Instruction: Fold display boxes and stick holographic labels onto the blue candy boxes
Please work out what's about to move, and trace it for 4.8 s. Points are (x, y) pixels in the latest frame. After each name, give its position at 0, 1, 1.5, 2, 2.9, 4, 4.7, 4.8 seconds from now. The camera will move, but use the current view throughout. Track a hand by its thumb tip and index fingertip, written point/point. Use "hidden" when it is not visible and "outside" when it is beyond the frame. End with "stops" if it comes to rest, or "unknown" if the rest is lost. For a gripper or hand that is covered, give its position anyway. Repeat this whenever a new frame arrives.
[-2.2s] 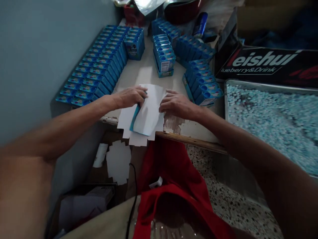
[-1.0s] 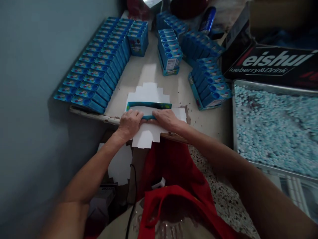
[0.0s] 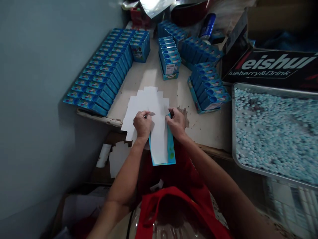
blue and white cardboard display box: (160, 136) (163, 138) (164, 141) (163, 140) (164, 140) (199, 49) stops
blue and white cardboard display box: (143, 106) (143, 106) (143, 106) (143, 106) (143, 106) (143, 106) (151, 119) (151, 124)
left hand: (148, 117)/(151, 114) (153, 118)/(152, 112) (155, 119)/(154, 116) (153, 118)/(153, 116) (155, 143)/(149, 132) (143, 102)/(140, 92) (127, 92)/(132, 85) (127, 99)/(134, 91)
right hand: (168, 117)/(166, 112) (165, 116)/(165, 107) (163, 115)/(161, 118) (157, 118)/(157, 118) (154, 118)/(153, 117) (213, 23)/(215, 27) (168, 93)/(163, 88) (167, 96)/(163, 91)

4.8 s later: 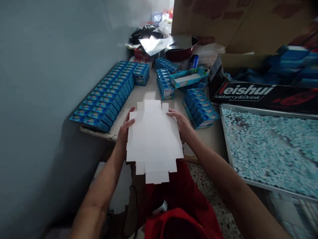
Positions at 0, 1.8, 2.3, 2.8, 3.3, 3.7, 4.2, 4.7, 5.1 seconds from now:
blue and white cardboard display box: (154, 139) (157, 140) (146, 141) (153, 136) (150, 136) (149, 137) (153, 135) (161, 131) (160, 129)
left hand: (133, 117)/(138, 109) (145, 121)/(146, 115) (155, 131)/(150, 126) (157, 132)/(152, 139) (155, 136)/(152, 136) (156, 143)/(151, 142) (146, 146)/(149, 145) (153, 120)/(154, 121) (152, 132)/(148, 133)

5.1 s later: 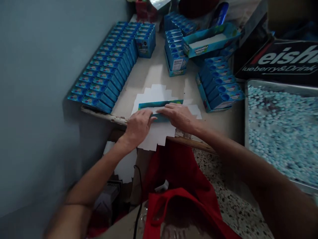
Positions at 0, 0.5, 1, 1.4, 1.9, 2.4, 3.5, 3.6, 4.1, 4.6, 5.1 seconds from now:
blue and white cardboard display box: (161, 112) (160, 115) (161, 115) (161, 117) (159, 120) (160, 122) (164, 126) (166, 126) (171, 130) (169, 126) (166, 128)
left hand: (153, 115)/(150, 116) (156, 115)/(153, 115) (156, 123)/(152, 120) (157, 125)/(148, 127) (160, 113)/(153, 108) (158, 102)/(162, 97) (162, 102)/(161, 102) (162, 103)/(161, 103) (160, 100)/(160, 106) (155, 95)/(155, 104) (153, 102)/(154, 108)
right hand: (163, 113)/(158, 113) (164, 124)/(163, 115) (161, 123)/(163, 122) (162, 127)/(164, 126) (171, 118)/(165, 119) (174, 109)/(174, 97) (173, 106)/(169, 99) (175, 105)/(171, 99) (174, 104)/(168, 103) (171, 107)/(170, 99) (161, 108)/(164, 98)

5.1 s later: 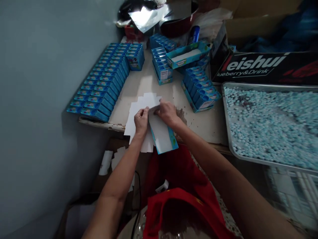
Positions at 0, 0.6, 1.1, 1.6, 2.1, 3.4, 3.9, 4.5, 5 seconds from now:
blue and white cardboard display box: (162, 130) (158, 131) (160, 134) (167, 89) (201, 45) stops
blue and white cardboard display box: (134, 122) (134, 122) (134, 122) (134, 122) (134, 122) (155, 116) (161, 120) (160, 132) (160, 130)
left hand: (148, 107)/(150, 113) (151, 114)/(152, 112) (149, 114)/(151, 113) (135, 110)/(131, 107) (143, 113)/(141, 97) (140, 100)/(140, 91) (145, 108)/(146, 96) (150, 114)/(152, 103) (154, 104)/(153, 103)
right hand: (156, 112)/(158, 104) (157, 111)/(157, 112) (154, 112)/(154, 114) (188, 74)/(188, 77) (167, 98)/(167, 84) (173, 95)/(172, 95) (163, 100)/(160, 96) (166, 105)/(164, 107) (168, 107)/(165, 97)

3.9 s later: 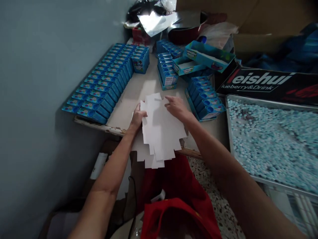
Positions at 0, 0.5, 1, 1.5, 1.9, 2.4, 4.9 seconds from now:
blue and white cardboard display box: (161, 127) (160, 140) (161, 140) (159, 145) (159, 143) (157, 140) (148, 124)
left hand: (146, 114)/(147, 102) (151, 121)/(154, 110) (156, 111)/(155, 109) (157, 117)/(157, 114) (155, 117)/(155, 109) (151, 116)/(151, 110) (162, 137)/(158, 132)
right hand: (165, 107)/(162, 103) (168, 113)/(165, 114) (169, 115)/(167, 104) (162, 112)/(164, 112) (163, 115)/(161, 114) unknown

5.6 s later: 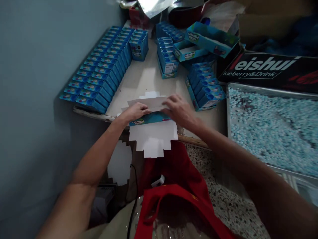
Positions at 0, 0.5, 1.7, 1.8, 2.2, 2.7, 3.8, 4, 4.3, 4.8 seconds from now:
blue and white cardboard display box: (149, 112) (149, 114) (152, 117) (152, 117) (153, 113) (153, 116) (156, 126) stops
left hand: (150, 111)/(145, 116) (150, 117)/(147, 118) unknown
right hand: (162, 106)/(162, 103) (159, 119)/(160, 119) (170, 110)/(166, 114) (167, 112)/(165, 116) (158, 114)/(151, 113) (155, 123)/(156, 122) (166, 113)/(165, 105) (169, 112)/(168, 103) (169, 110)/(169, 103) (162, 101)/(169, 96)

